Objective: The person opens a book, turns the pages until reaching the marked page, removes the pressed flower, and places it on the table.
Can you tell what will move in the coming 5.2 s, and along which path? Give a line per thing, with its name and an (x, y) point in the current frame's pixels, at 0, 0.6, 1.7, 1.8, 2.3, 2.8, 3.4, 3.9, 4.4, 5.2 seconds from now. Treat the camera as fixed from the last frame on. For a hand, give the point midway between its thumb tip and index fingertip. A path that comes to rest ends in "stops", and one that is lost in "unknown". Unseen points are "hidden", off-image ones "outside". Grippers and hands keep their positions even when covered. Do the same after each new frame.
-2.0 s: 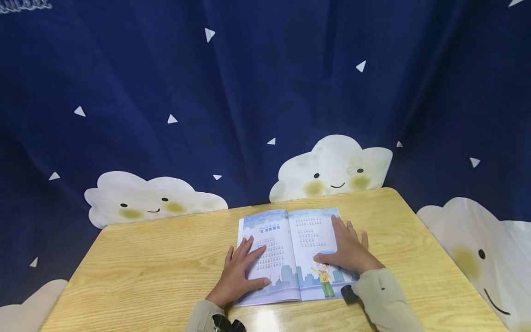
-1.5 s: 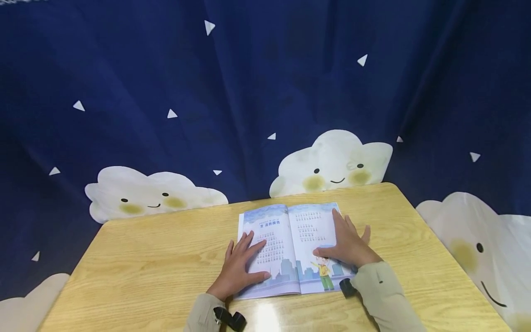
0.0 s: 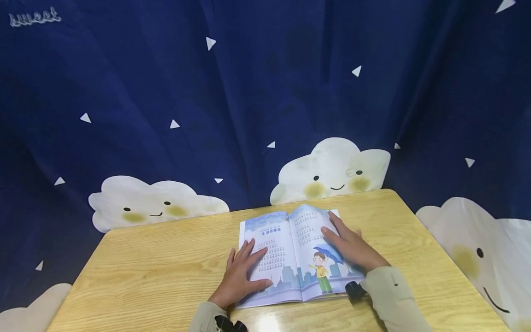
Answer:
left hand: (272, 264) (272, 264) (272, 263) (271, 265) (258, 246) (237, 237) (239, 237) (259, 246) (272, 264) (272, 264)
right hand: (330, 219) (344, 210) (316, 237) (308, 245) (291, 256) (282, 262) (282, 270) (281, 272) (285, 263) (320, 241)

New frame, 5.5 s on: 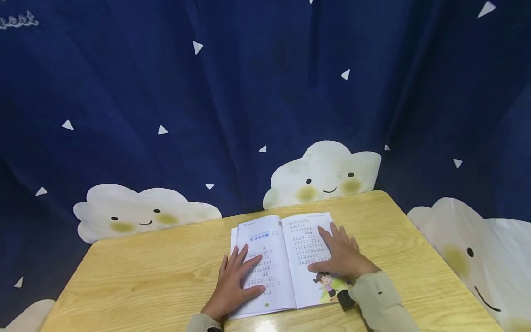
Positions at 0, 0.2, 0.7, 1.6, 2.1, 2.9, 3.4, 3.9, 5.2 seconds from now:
right hand: (316, 246) (316, 246) (318, 246) (318, 247) (318, 246) (316, 235) (320, 225) (337, 217) (298, 248)

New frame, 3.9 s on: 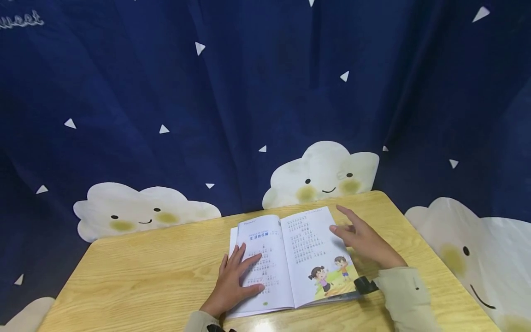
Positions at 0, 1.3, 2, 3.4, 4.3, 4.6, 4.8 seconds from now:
right hand: (336, 216) (297, 246) (279, 255) unknown

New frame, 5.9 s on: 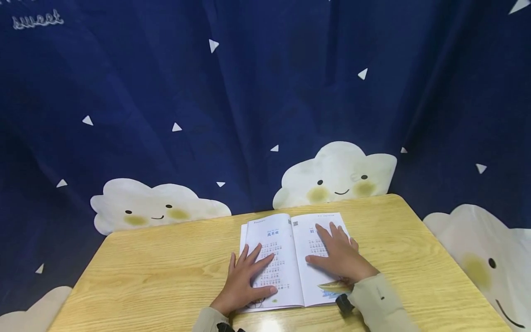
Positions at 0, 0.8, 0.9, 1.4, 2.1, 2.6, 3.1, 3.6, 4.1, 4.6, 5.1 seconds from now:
right hand: (314, 240) (325, 246) (325, 246) (327, 245) (328, 245) (330, 244) (330, 244) (329, 243) (328, 242) (326, 239) (328, 231)

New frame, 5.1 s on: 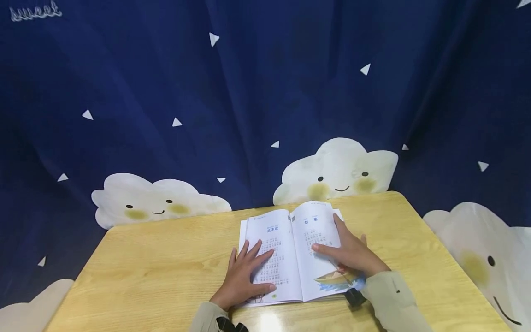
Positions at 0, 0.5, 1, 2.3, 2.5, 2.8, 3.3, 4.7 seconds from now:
right hand: (327, 228) (331, 227) (339, 219) (336, 222) (324, 230) (306, 244) (291, 256) unknown

